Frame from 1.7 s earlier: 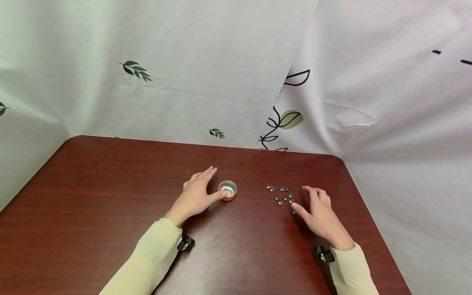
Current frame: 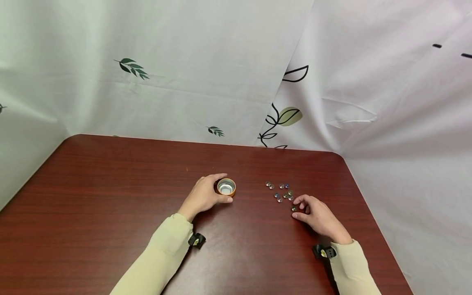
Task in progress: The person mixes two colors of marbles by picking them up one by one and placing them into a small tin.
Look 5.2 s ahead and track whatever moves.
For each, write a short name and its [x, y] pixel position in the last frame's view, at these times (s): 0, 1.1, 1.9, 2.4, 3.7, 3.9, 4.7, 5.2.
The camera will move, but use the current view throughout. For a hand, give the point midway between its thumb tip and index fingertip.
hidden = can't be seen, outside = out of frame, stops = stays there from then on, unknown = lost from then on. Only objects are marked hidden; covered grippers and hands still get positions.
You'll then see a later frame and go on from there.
green glass marble: [294, 209] [293, 208] [295, 208] [295, 209] [291, 199] [288, 198] [268, 192] [259, 190]
right hand: [293, 212] [292, 213] [293, 213] [293, 214] [289, 204] [287, 203] [265, 197] [255, 195]

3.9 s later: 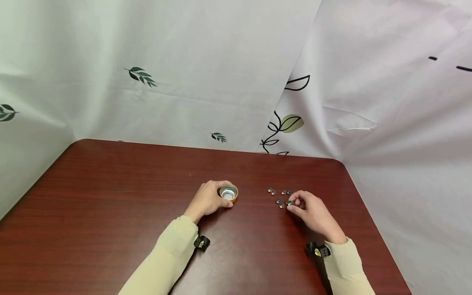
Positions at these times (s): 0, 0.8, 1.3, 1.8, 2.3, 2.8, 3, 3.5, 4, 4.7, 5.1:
green glass marble: [290, 203] [270, 198] [261, 196] [249, 195] [241, 192] [235, 191] [233, 192] [232, 192] [231, 194] hidden hidden
right hand: [288, 208] [267, 202] [257, 200] [244, 199] [237, 197] [230, 196] [228, 196] [227, 195] [227, 195] [229, 195] [232, 195]

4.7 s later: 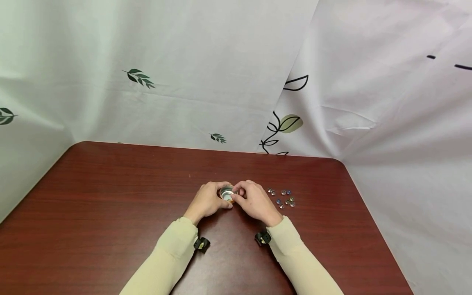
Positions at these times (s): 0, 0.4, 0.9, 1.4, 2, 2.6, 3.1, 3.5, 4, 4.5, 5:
right hand: [229, 196] [232, 196] [239, 197] [248, 199] [263, 200] [276, 202] [283, 205] [288, 206] stops

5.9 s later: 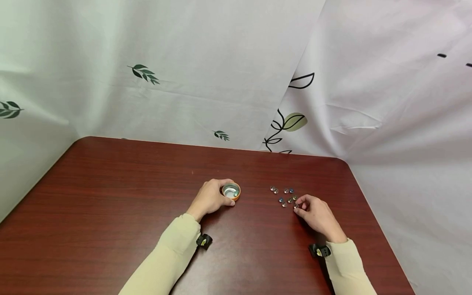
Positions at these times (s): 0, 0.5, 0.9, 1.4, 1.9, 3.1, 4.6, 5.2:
dark glass marble: [296, 206] [293, 207] [292, 207] [294, 204] [292, 204] [284, 197] [264, 193] [255, 192]
right hand: [295, 210] [293, 211] [292, 210] [293, 209] [292, 208] [283, 201] [262, 198] [252, 196]

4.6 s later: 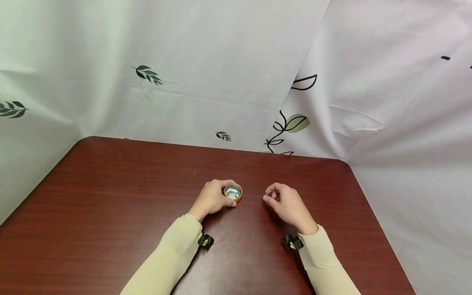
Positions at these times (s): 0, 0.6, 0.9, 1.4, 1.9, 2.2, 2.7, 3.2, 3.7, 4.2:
dark glass marble: [265, 194] [257, 193] [254, 193] [248, 192] [243, 192] [240, 193] [237, 193] [238, 194] [233, 194] [237, 192]
right hand: [263, 199] [254, 197] [250, 197] [243, 196] [239, 196] [235, 196] stops

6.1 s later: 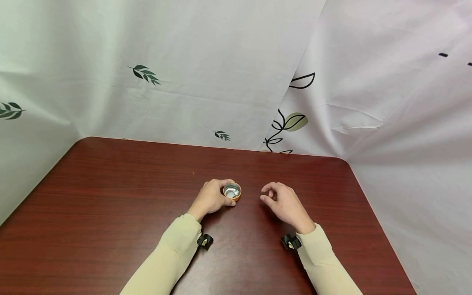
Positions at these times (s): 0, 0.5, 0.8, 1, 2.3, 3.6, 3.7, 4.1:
right hand: [260, 198] [266, 198] [269, 198] [272, 199] [287, 200] [295, 201] stops

